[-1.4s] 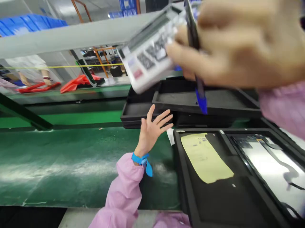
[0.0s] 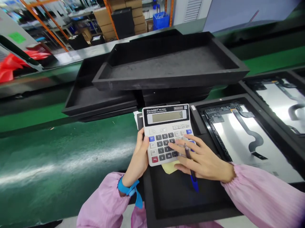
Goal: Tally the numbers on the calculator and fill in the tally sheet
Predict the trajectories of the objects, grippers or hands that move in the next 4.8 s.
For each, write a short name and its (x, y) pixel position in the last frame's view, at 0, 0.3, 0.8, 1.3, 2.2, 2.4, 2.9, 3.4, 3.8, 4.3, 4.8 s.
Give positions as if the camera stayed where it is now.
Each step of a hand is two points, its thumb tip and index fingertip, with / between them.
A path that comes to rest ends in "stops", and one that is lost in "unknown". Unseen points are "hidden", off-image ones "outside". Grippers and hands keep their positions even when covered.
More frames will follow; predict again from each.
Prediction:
white desktop calculator: (169, 134) (168, 134) (168, 133) (169, 133) (168, 133) (167, 133) (164, 130) (158, 128) (176, 134) (176, 129) (170, 130)
ballpoint pen with blue cap: (191, 166) (188, 167) (203, 168) (219, 183) (217, 173) (215, 171) (198, 178) (188, 181) (224, 109) hidden hidden
left hand: (148, 133)/(149, 127) (147, 134)/(148, 128) (148, 134)/(149, 127) (147, 135)/(148, 126) (148, 134)/(148, 127) (147, 134)/(147, 126) (145, 134)/(144, 126) (141, 134)/(139, 127) (157, 135)/(154, 127) (160, 135)/(151, 118) (137, 129)/(146, 118)
right hand: (177, 162)/(178, 159) (178, 161)/(178, 158) (187, 147)/(194, 155) (195, 171)/(191, 166) (198, 153)/(196, 156) (196, 150)/(194, 154) (182, 164)/(181, 165) (178, 169)/(174, 168) (210, 99)/(206, 93) unknown

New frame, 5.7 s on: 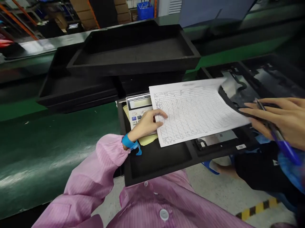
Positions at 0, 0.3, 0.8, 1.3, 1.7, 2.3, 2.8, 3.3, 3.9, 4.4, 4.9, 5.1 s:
ballpoint pen with blue cap: (233, 105) (236, 113) (245, 121) (240, 127) (242, 125) (239, 123) (240, 124) (240, 125) (244, 120) (240, 113) (229, 98) (228, 99)
white printed tally sheet: (195, 111) (190, 112) (186, 112) (184, 111) (183, 111) (183, 111) (183, 111) (183, 111) (183, 112) (185, 113) stops

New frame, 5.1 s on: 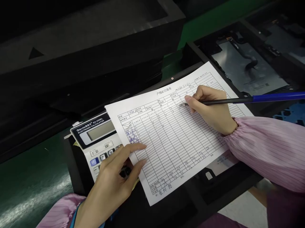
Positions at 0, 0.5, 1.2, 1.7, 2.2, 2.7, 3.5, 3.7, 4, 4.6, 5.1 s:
ballpoint pen with blue cap: (243, 100) (242, 99) (242, 96) (241, 100) (242, 96) (246, 94) (271, 149) (272, 152) (275, 146) (269, 151) outside
white printed tally sheet: (174, 131) (178, 130) (179, 132) (180, 132) (179, 132) (179, 130) (176, 129) (175, 129) (174, 128) (183, 125) (198, 111)
left hand: (143, 160)/(145, 148) (144, 161)/(146, 146) (143, 161)/(146, 146) (144, 160)/(147, 146) (144, 161)/(146, 146) (144, 160)/(146, 146) (145, 162)/(145, 147) (145, 162)/(146, 147) (144, 163)/(146, 147) (146, 162)/(147, 143) (107, 173)/(96, 121)
right hand: (185, 98)/(197, 107) (187, 98)/(198, 108) (189, 98)/(201, 108) (184, 98)/(194, 107) (188, 99)/(198, 109) (189, 98)/(200, 107) (210, 140)/(234, 150) (210, 142)/(233, 152) (213, 140)/(239, 150) (210, 136)/(230, 148) (135, 196)/(133, 201)

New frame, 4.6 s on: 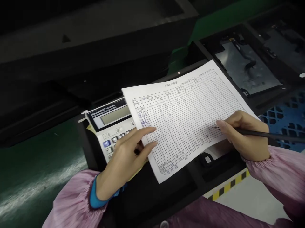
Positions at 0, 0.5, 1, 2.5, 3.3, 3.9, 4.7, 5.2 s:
ballpoint pen with blue cap: (262, 134) (177, 204) (155, 175) (160, 177) (161, 176) (171, 177) (172, 171) (176, 170)
white printed tally sheet: (186, 119) (201, 105) stops
left hand: (156, 143)/(155, 128) (119, 153)/(110, 107) (123, 163)/(114, 109) (133, 156)/(108, 103) (121, 155)/(110, 108) (133, 146)/(108, 103) unknown
right hand: (212, 125)/(229, 134) (145, 173)/(142, 177) (139, 148)/(145, 149) (141, 151)/(149, 155) (140, 150)/(147, 144) (146, 147)/(151, 145) (148, 145)/(153, 143) (151, 142)/(153, 141)

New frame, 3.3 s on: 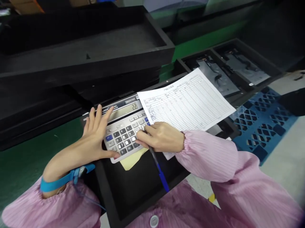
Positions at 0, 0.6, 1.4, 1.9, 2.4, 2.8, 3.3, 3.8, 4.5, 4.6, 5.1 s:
ballpoint pen with blue cap: (155, 160) (162, 158) (163, 153) (166, 151) (170, 159) (168, 188) (158, 173) (171, 169) (166, 171) (169, 169) (175, 166)
white printed tally sheet: (186, 106) (186, 106) (186, 106) (186, 106) (174, 110) (179, 111) (185, 110) (187, 109) stops
left hand: (120, 149)/(112, 108) (132, 137)/(111, 104) unknown
right hand: (138, 138)/(143, 137) (143, 137)/(147, 137) (144, 134)/(148, 134) (146, 132)/(148, 132) (148, 139)/(147, 141) (145, 160)/(149, 163) (135, 157)/(143, 155) (145, 147)/(148, 146) (138, 145)/(144, 141) (141, 144)/(145, 141) (149, 145)/(155, 141)

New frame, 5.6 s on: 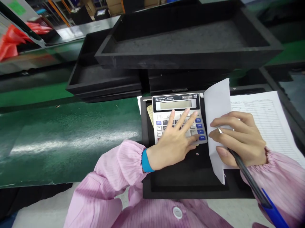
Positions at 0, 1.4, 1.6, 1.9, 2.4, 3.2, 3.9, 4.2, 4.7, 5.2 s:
ballpoint pen with blue cap: (250, 179) outside (283, 175) (237, 171) (236, 172) (244, 172) (243, 171) (243, 171) (247, 174) (246, 178)
white printed tally sheet: (248, 127) (228, 132) (248, 131) (247, 129) (248, 130) (252, 130) (249, 127) (251, 127) (254, 129) (251, 130)
left hand: (196, 147)/(200, 137) (194, 116)/(189, 105) (201, 115)/(206, 104) (180, 131)/(185, 98) (177, 135)/(179, 108) (184, 124)/(193, 120) (156, 132)/(174, 133) (153, 138)/(167, 141) (164, 122)/(183, 118) (155, 98)/(156, 96)
right hand: (219, 144)/(219, 145) outside (250, 143)/(235, 130) (213, 147)/(205, 146) (221, 148)/(210, 146) (229, 146)/(215, 147) (224, 143)/(214, 146) (225, 144)/(216, 147) (230, 146)/(219, 147) (230, 145)/(217, 148)

